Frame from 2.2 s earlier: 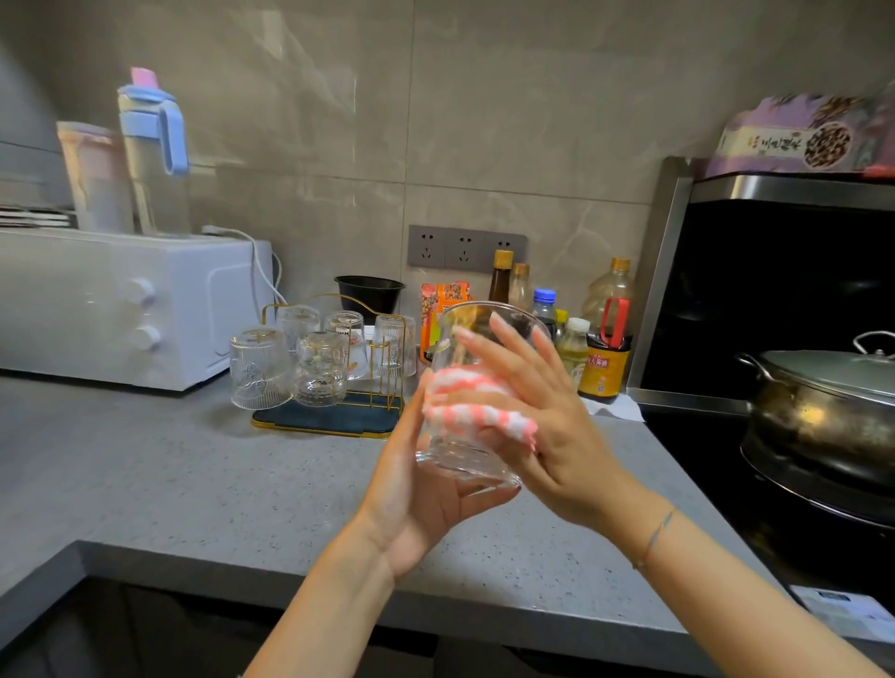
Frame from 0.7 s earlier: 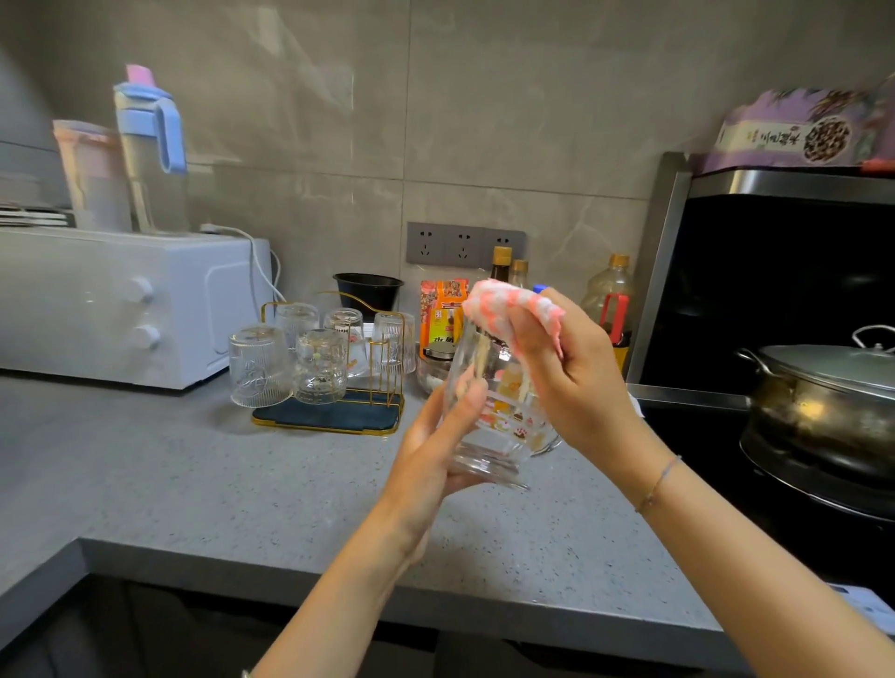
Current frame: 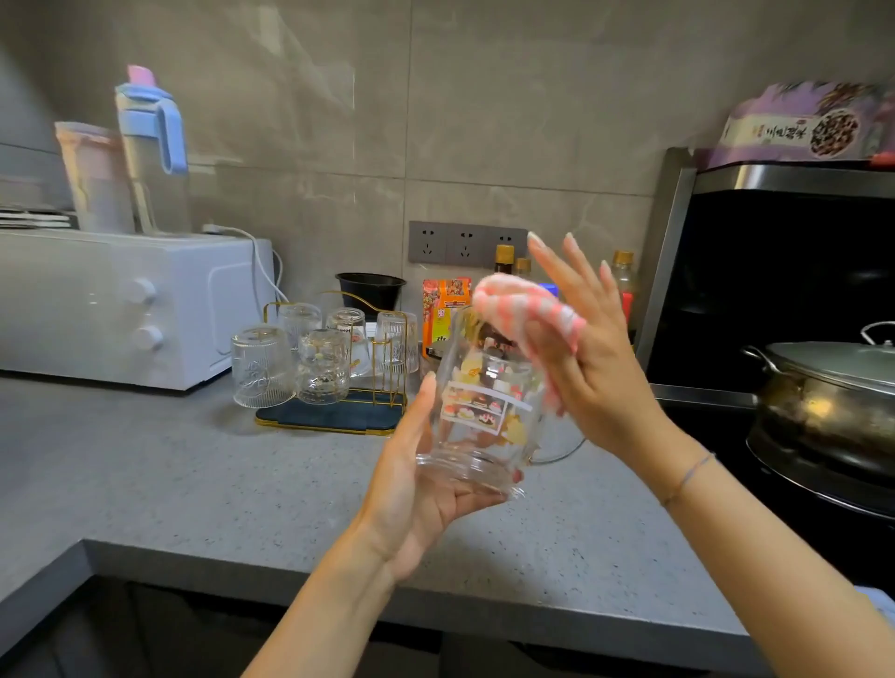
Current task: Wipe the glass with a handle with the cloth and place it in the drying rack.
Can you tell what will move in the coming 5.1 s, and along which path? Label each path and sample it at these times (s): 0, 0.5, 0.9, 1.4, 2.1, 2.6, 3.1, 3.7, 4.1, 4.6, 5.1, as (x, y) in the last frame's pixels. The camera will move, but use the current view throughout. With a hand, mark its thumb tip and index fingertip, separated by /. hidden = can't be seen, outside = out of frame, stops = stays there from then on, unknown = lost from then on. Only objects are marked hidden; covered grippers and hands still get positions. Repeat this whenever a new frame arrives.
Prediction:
clear glass mug with handle and bear print: (485, 398) (467, 386) (477, 404) (493, 406) (464, 400) (468, 407) (487, 406) (439, 409) (451, 449) (468, 487) (498, 440)
pink and white striped cloth: (526, 315) (466, 421) (530, 323) (512, 321) (456, 408) (592, 314) (529, 336) (506, 449) (572, 346) (489, 477) (495, 429)
left hand: (439, 378)/(501, 402) (422, 382)/(486, 402) (431, 383)/(504, 412) (496, 404)/(500, 392) (396, 372)/(487, 400) (457, 392)/(487, 396) (442, 382)/(498, 390) (428, 387)/(472, 404) (461, 455)/(448, 402) (483, 508)/(481, 436) (413, 398)/(465, 431)
right hand: (532, 307)/(494, 269) (472, 435)/(430, 379) (521, 314)/(486, 289) (498, 319)/(489, 302) (457, 437)/(436, 419) (619, 293)/(615, 285) (524, 362)/(512, 307) (510, 448)/(488, 439) (574, 328)/(546, 336) (481, 509)/(463, 496) (511, 423)/(496, 438)

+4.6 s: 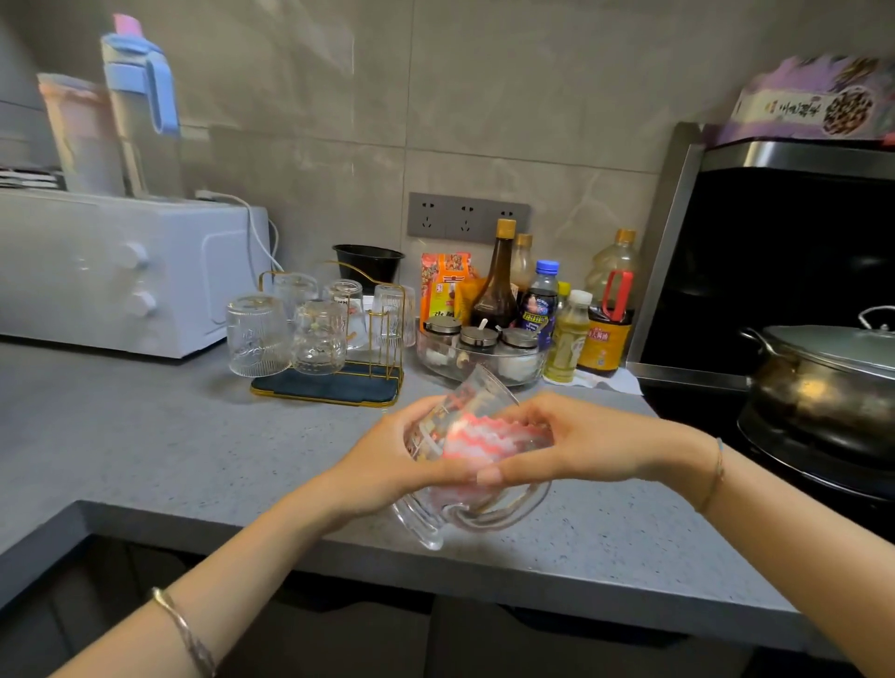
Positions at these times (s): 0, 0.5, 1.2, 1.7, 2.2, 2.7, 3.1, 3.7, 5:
clear glass mug with handle and bear print: (464, 454) (496, 409) (487, 421) (488, 424) (500, 396) (485, 422) (491, 397) (489, 413) (487, 395)
pink and white striped cloth: (485, 445) (493, 398) (504, 416) (490, 421) (500, 399) (490, 419) (503, 401) (492, 414) (501, 407)
left hand: (479, 475)/(478, 407) (411, 367)/(462, 403) (452, 398)/(439, 360) (427, 380)/(451, 417) (439, 361)/(447, 346) (435, 378)/(443, 375) (449, 373)/(447, 362) (431, 382)/(438, 387) (432, 362)/(434, 333)
right hand: (477, 476)/(459, 464) (509, 393)/(493, 408) (496, 426)/(474, 412) (476, 457)/(462, 430) (490, 418)/(484, 398) (480, 441)/(462, 418) (489, 423)/(483, 402) (483, 435)/(467, 397) (485, 402)/(467, 394)

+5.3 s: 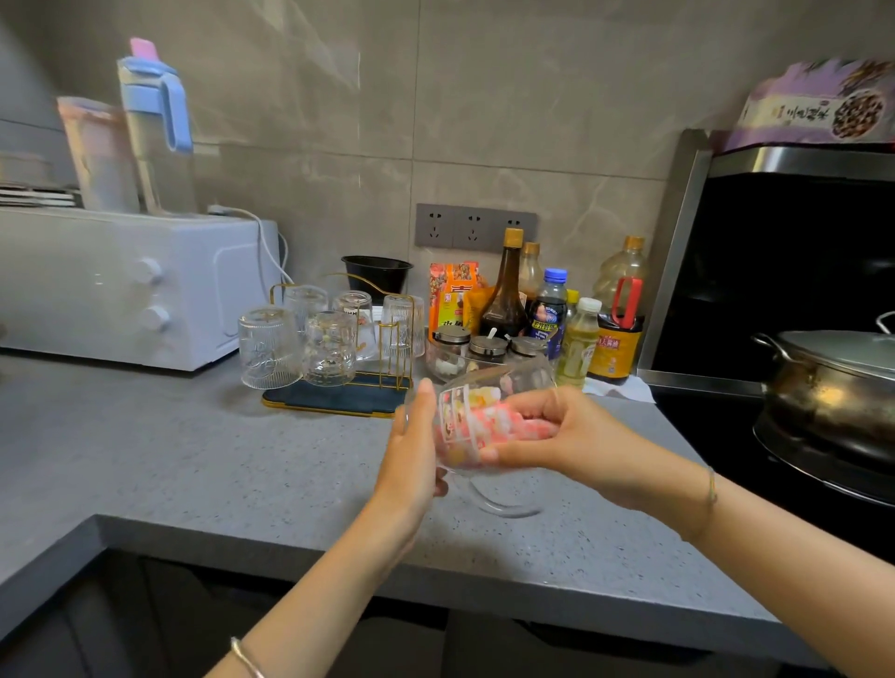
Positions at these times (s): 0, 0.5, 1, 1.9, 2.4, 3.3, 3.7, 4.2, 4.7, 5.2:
clear glass mug with handle and bear print: (487, 418) (503, 426) (496, 425) (510, 429) (504, 479) (460, 447) (452, 424) (447, 405) (449, 400) (466, 485)
pink and white striped cloth: (496, 431) (509, 417) (503, 440) (510, 419) (505, 455) (461, 412) (477, 471) (476, 461) (495, 407) (530, 378)
left hand: (427, 377)/(463, 404) (450, 388)/(451, 361) (449, 377)/(450, 389) (501, 444)/(456, 387) (526, 459)/(530, 428) (457, 379)/(512, 423) (446, 378)/(512, 440) (437, 360)/(514, 424) (448, 361)/(514, 397) (461, 487)/(473, 444)
right hand: (483, 463)/(467, 433) (500, 431)/(481, 400) (500, 473)/(476, 442) (506, 429)/(481, 401) (505, 467)/(492, 454) (486, 432)/(449, 405) (484, 504)/(448, 475) (484, 488)/(447, 461) (517, 441)/(484, 408) (538, 359)/(502, 339)

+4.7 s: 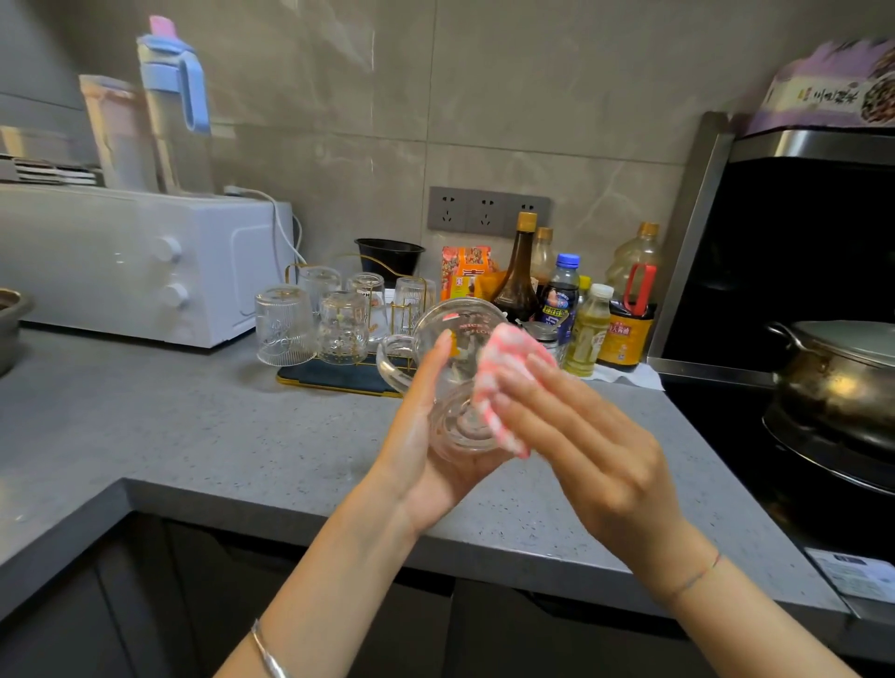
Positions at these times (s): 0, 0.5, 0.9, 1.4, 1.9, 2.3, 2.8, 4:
clear glass mug with handle and bear print: (461, 375) (476, 455) (476, 487) (529, 396) (511, 386) (531, 390) (518, 371) (501, 392)
pink and white striped cloth: (506, 380) (540, 354) (517, 423) (548, 339) (520, 319) (566, 320) (534, 299) (548, 307)
left hand: (461, 337)/(525, 373) (472, 453)/(483, 419) (466, 480)/(498, 453) (546, 409)/(441, 335) (568, 440)/(506, 355) (560, 448)/(558, 397) (577, 424)/(515, 327) (478, 353)/(547, 380)
right hand: (526, 414)/(495, 381) (549, 335)/(515, 315) (493, 404)/(496, 392) (519, 298)/(539, 340) (487, 295)/(509, 317) (532, 288)/(533, 316) (492, 272)/(516, 302) (541, 276)/(511, 305)

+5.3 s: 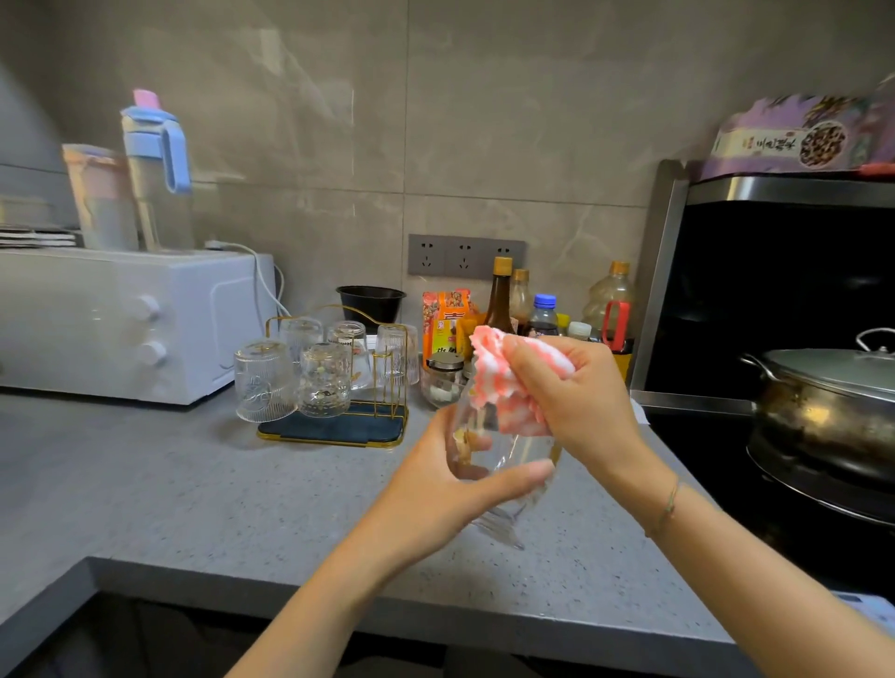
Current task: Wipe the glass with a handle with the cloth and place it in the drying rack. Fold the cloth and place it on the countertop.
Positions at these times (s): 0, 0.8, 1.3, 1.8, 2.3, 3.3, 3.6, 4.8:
clear glass mug with handle and bear print: (506, 447) (422, 439) (416, 466) (432, 446) (408, 357) (381, 382) stops
pink and white striped cloth: (512, 377) (558, 407) (526, 509) (536, 512) (546, 516) stops
left hand: (539, 458)/(500, 397) (393, 422)/(464, 440) (387, 423)/(444, 455) (413, 395)/(465, 432) (353, 408)/(361, 431) (366, 440)/(345, 423) (366, 441)/(343, 422) (474, 476)/(471, 477)
right hand: (506, 338)/(498, 372) (556, 384)/(552, 394) (502, 462)/(512, 427) (419, 479)/(428, 378) (398, 360)/(426, 296) (365, 363)/(394, 316) (362, 364)/(391, 318) (543, 515)/(544, 492)

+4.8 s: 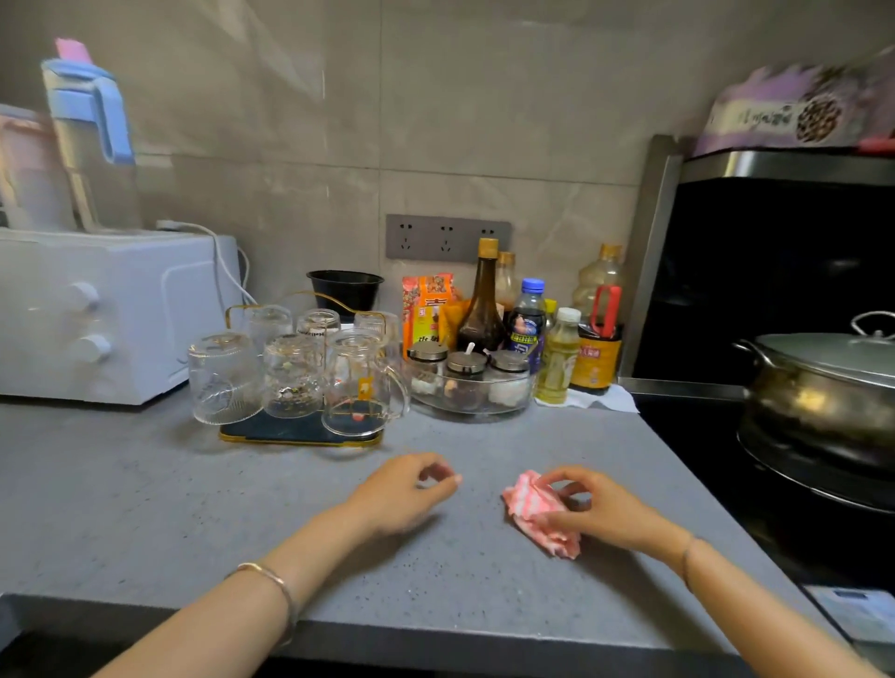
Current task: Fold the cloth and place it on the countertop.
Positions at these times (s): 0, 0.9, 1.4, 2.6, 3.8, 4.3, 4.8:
pink and white striped cloth: (540, 513) (554, 438) (546, 451) (401, 537) (174, 488) (189, 529) (422, 533)
left hand: (460, 478)/(456, 478) (498, 388)/(504, 398) (507, 336)/(502, 350) (403, 519)/(408, 479) (152, 478)/(168, 446) (183, 529)/(196, 482) (420, 532)/(419, 489)
right hand: (535, 517)/(536, 492) (617, 422)/(617, 432) (633, 387)/(634, 397) (409, 530)/(411, 490) (154, 487)/(173, 455) (186, 534)/(194, 491) (426, 544)/(425, 499)

